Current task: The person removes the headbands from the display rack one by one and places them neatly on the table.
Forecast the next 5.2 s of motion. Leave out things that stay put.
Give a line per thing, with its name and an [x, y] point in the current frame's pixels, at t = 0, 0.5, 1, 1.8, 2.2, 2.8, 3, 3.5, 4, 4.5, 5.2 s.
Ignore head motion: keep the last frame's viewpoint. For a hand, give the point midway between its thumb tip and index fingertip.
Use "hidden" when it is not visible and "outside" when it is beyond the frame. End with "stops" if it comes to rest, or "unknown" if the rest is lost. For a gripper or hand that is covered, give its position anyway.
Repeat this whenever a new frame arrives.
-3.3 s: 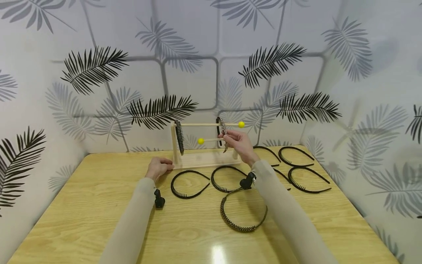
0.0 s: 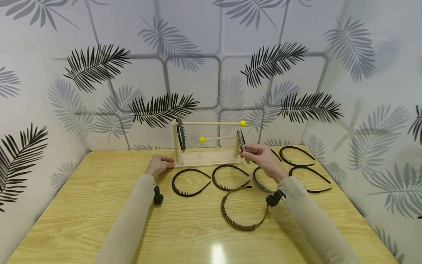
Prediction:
black headband with silver decorated teeth: [241, 142] [227, 153] [215, 164] [200, 188] [193, 206] [193, 213] stops
right hand: [241, 148] [226, 158] [215, 170] [207, 196] [206, 215] [205, 221] [203, 221] [203, 220] [201, 204] [199, 194] [194, 173]

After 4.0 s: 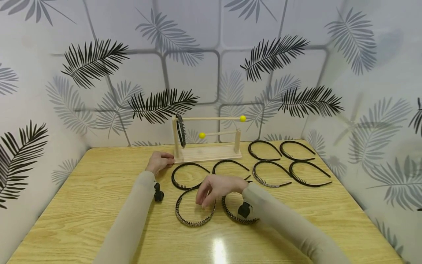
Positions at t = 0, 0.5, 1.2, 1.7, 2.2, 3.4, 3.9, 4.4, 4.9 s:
dark toothed headband: [181, 130] [181, 130] [181, 130] [181, 130] [181, 130] [185, 130] [193, 130] [205, 127] [212, 127]
right hand: [201, 200] [200, 190] [195, 169] [194, 157] [193, 144] [187, 134] [193, 132] [206, 130] [214, 130]

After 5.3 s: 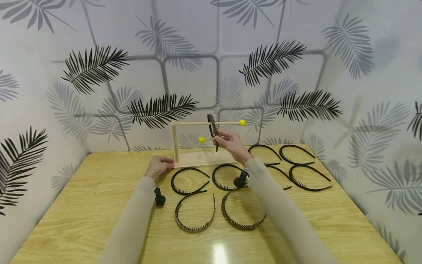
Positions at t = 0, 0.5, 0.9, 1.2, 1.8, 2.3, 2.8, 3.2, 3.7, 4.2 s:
dark toothed headband: [213, 131] [220, 130] [227, 128] [231, 127] [237, 124] [243, 123] [252, 123] [257, 126] [262, 132] [268, 143]
right hand: [215, 134] [221, 134] [227, 131] [231, 130] [238, 127] [241, 126] [246, 129] [249, 132] [254, 139] [258, 149]

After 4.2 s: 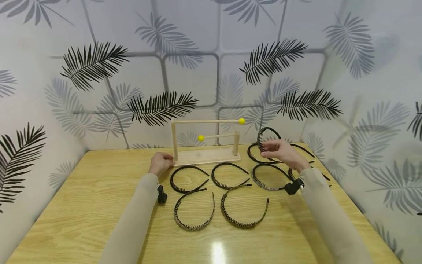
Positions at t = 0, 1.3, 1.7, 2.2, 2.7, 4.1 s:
dark toothed headband: [268, 142] [287, 168] [291, 181] [294, 195] [294, 200] [297, 205]
right hand: [258, 148] [277, 178] [285, 190] [291, 202] [289, 207] [288, 206]

